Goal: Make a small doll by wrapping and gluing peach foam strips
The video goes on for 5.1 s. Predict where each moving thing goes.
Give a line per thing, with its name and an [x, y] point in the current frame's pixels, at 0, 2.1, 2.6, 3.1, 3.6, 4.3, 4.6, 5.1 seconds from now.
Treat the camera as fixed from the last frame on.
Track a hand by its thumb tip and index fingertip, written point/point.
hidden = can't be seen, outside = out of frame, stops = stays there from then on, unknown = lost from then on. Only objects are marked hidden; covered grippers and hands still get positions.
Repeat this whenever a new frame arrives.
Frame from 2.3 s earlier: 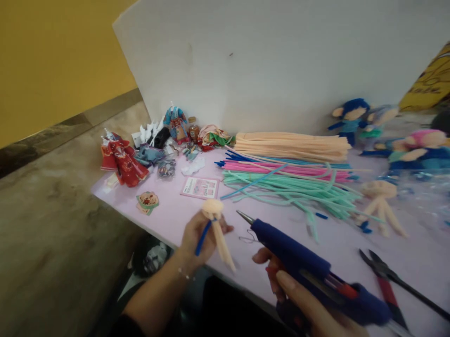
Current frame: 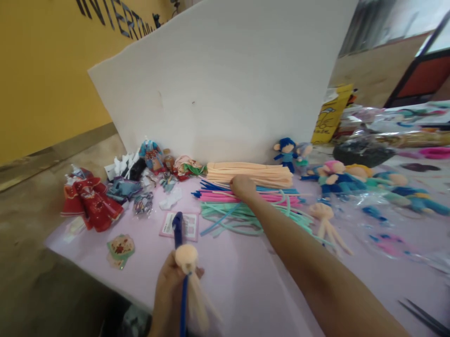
peach doll with blue strip: [188, 270] [231, 306] [239, 312] [237, 313] [239, 317] [238, 318] [240, 320] [241, 319]
left hand: [186, 264]/[185, 260] [240, 308]/[228, 308] [235, 308]/[230, 308] [241, 316]/[232, 316] [238, 314]/[232, 315] [237, 316]/[231, 316] [240, 318]/[234, 320] [241, 322]/[236, 323]
right hand: [227, 186]/[232, 181] outside outside outside outside outside outside outside

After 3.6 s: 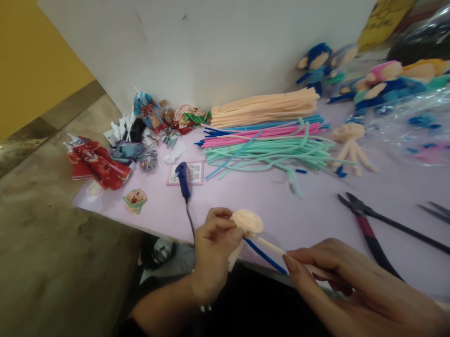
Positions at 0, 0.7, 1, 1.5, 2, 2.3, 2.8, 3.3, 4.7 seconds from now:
left hand: [243, 228]/[238, 230] [242, 229]/[237, 231] [244, 230]/[239, 233] [246, 233]/[242, 236] [248, 236]/[243, 236] [249, 235]/[244, 237] [249, 237]/[244, 239] [248, 238]/[242, 239] [244, 239]/[238, 242]

